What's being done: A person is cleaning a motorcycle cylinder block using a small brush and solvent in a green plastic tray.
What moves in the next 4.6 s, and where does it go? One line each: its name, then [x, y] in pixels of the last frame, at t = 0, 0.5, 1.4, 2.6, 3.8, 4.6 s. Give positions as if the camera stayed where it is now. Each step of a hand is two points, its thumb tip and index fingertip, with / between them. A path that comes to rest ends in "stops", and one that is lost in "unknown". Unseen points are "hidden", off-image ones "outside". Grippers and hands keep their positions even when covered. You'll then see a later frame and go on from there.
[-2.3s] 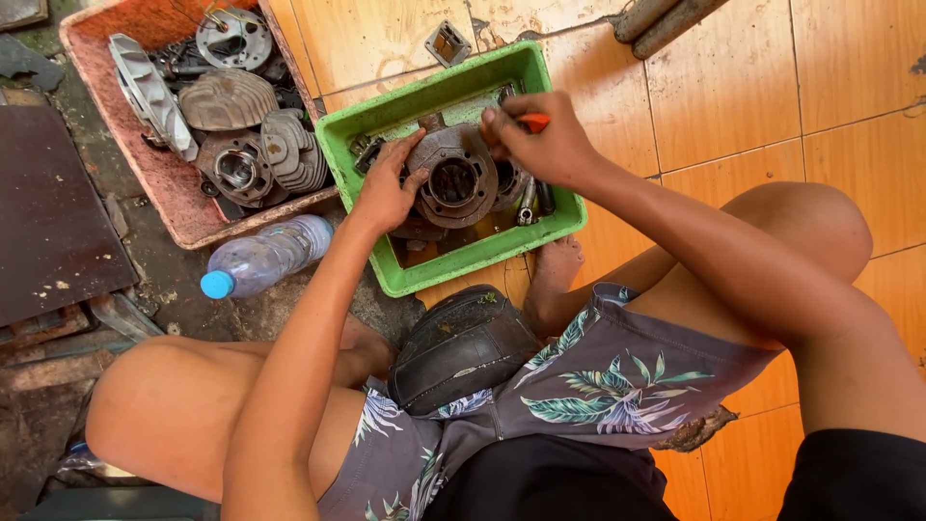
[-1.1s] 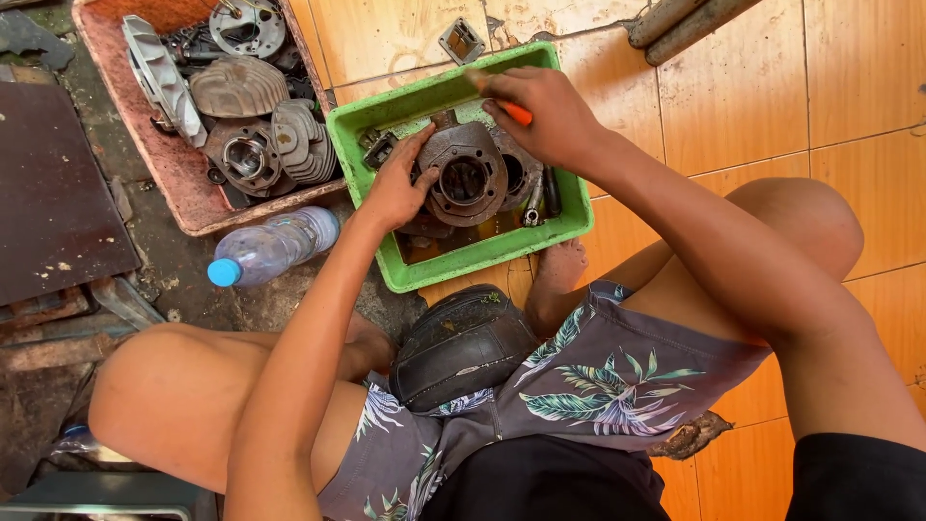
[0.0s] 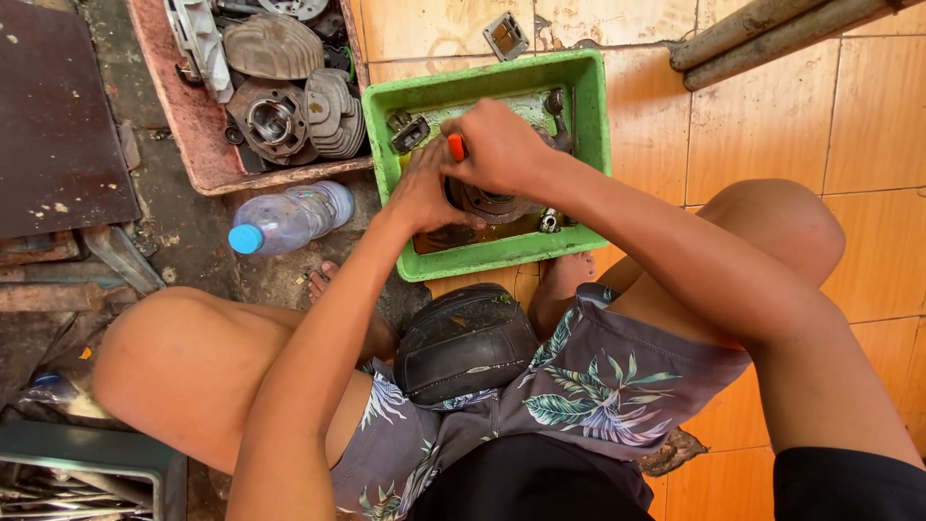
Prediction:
small brush with orange handle: [457, 149] [457, 150] [453, 168] [468, 187] [466, 161] [448, 165]
left hand: [483, 225]/[451, 142] [488, 228]/[458, 147] [488, 229]/[466, 171] [491, 230]/[460, 126] [484, 234]/[463, 152] [487, 232]/[456, 152]
right hand: [441, 164]/[447, 145] [437, 166]/[450, 159] [444, 184]/[450, 179] [463, 216]/[461, 208] [466, 179]/[475, 174] [452, 178]/[452, 155]

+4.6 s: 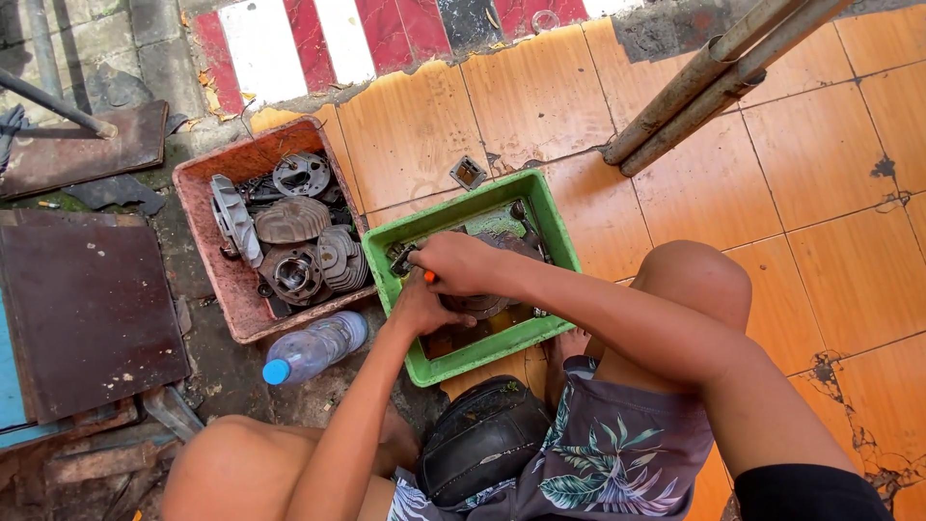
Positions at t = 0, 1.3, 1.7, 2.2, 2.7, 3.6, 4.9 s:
small brush with orange handle: [430, 275] [469, 208] [498, 204] [486, 199] [476, 197] [431, 194] [496, 220]
left hand: [477, 324]/[442, 261] [472, 326]/[439, 249] stops
right hand: [435, 285]/[431, 267] [463, 213]/[467, 215] [488, 211]/[493, 209] [480, 197]/[482, 203] [468, 189]/[473, 199] [425, 204]/[440, 206] [480, 237]/[481, 235]

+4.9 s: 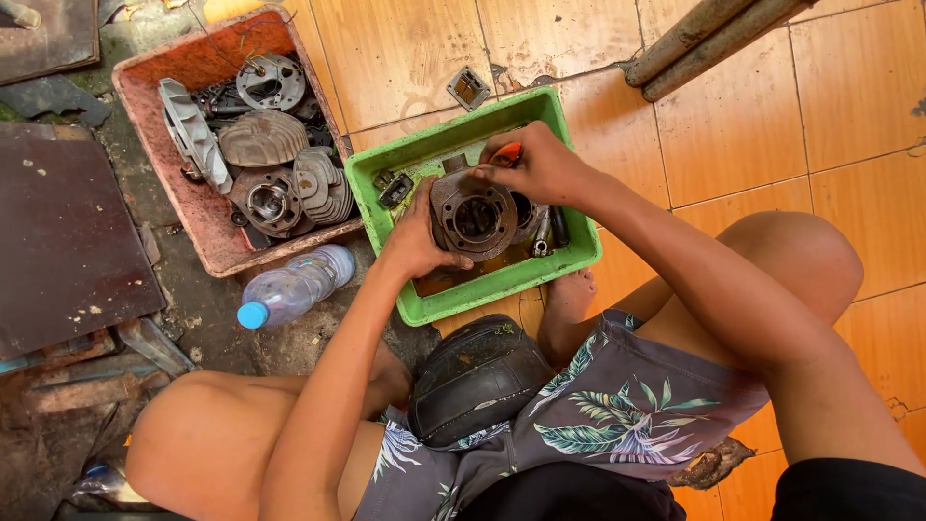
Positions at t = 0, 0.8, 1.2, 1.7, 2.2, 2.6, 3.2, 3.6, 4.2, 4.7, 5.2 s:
small brush with orange handle: [503, 155] [532, 180] [537, 193] [529, 200] [529, 205] [522, 222] [534, 192] [543, 193] [515, 164] [487, 161] [471, 158]
left hand: [470, 265]/[433, 181] [470, 265]/[432, 177] [484, 272]/[450, 170] [489, 237]/[470, 186] [477, 249]/[474, 193] [488, 262]/[462, 182] [482, 271]/[448, 193] [481, 272]/[450, 190] [480, 273]/[445, 191] [481, 274]/[449, 197] [480, 273]/[447, 200]
right hand: [484, 175]/[485, 172] [514, 184]/[511, 188] [522, 206]/[516, 202] [511, 208]/[507, 207] [510, 218]/[507, 211] [509, 229]/[505, 229] [521, 210]/[517, 205] [521, 203]/[522, 199] [499, 180]/[502, 176] [475, 174]/[464, 150] [464, 159]/[469, 154]

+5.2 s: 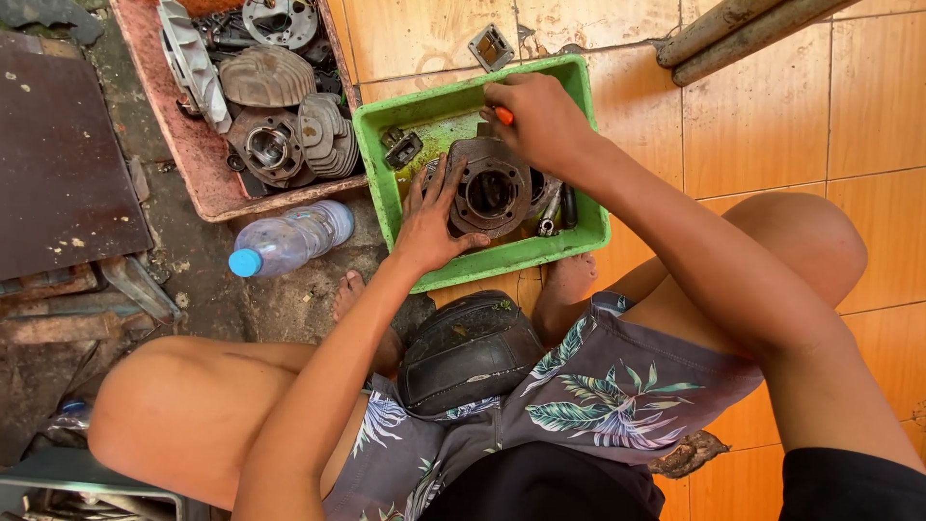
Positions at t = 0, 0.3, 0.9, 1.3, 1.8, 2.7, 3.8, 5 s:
small brush with orange handle: [501, 116] [488, 119] [469, 140] [472, 141] [469, 135] [450, 163] [439, 147] [432, 159]
left hand: [489, 243]/[464, 162] [493, 241]/[468, 172] [487, 231]/[464, 180] [475, 247]/[459, 190] [475, 251]/[513, 215] stops
right hand: [492, 116]/[499, 111] [471, 133]/[469, 130] [457, 151]/[458, 148] [466, 151]/[463, 146] [456, 146]/[464, 141] [455, 160]/[452, 157] [447, 148]/[449, 135] [432, 182]/[435, 176]

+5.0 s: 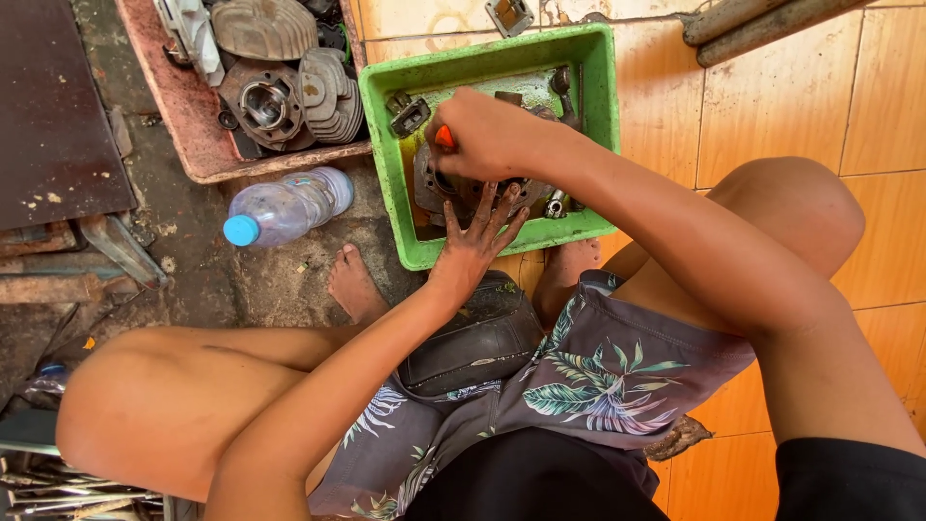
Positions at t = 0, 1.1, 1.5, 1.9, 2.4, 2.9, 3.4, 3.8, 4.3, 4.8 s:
small brush with orange handle: [444, 140] [450, 136] [441, 119] [428, 149] [443, 141] [429, 135] [432, 168] [426, 158] [427, 155] [426, 141]
rusty motorcycle cylinder block: [495, 174] [499, 173] [502, 176] [512, 153] [505, 174] [504, 169] [509, 152] [508, 158] [509, 164] [505, 170]
right hand: [443, 165]/[446, 159] [439, 161]/[447, 158] [441, 125]/[452, 116] [429, 152]/[447, 140] [450, 149]/[462, 137] [438, 150]/[445, 136] [441, 171]/[447, 156] [435, 187]/[443, 167] [443, 150]/[446, 142] [445, 132]/[448, 125]

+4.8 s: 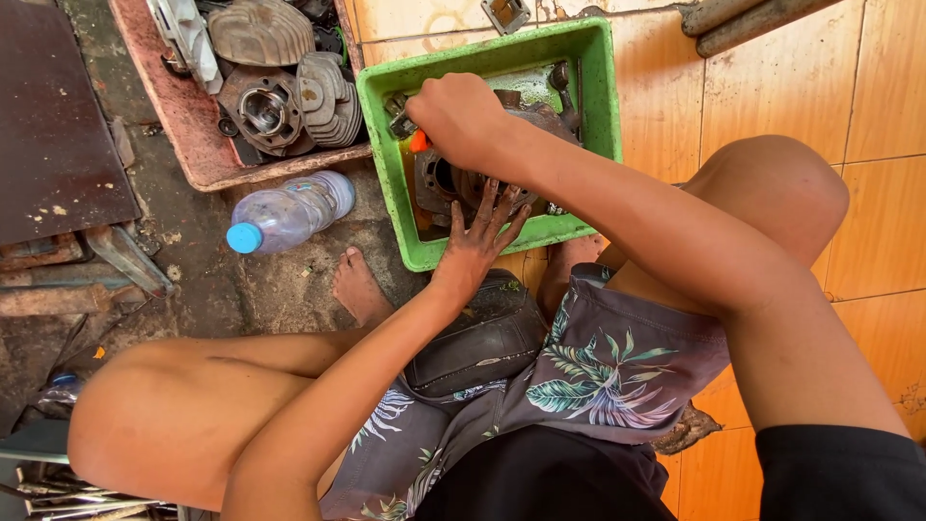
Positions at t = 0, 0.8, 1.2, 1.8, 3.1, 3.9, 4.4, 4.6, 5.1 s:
small brush with orange handle: [420, 140] [421, 150] [442, 116] [505, 94] [512, 104] [501, 112] [541, 114] [558, 114] [571, 170]
rusty motorcycle cylinder block: [501, 168] [503, 154] [500, 169] [498, 162] [501, 168] [494, 165] [494, 157] [494, 154] [493, 146]
left hand: [480, 238]/[523, 204] [480, 235]/[522, 203] [485, 239]/[523, 204] [475, 237]/[520, 204] [522, 275]/[523, 211] [521, 275]/[518, 219] [527, 278]/[546, 198] [519, 229]/[507, 176] [488, 188]/[499, 185]
right hand: [439, 131]/[441, 124] [434, 179]/[425, 159] [465, 109]/[427, 87] [507, 114]/[503, 110] [494, 128]/[499, 123] [488, 135]/[489, 129] [532, 131]/[529, 132] [541, 120]/[536, 119] [558, 171]/[554, 167]

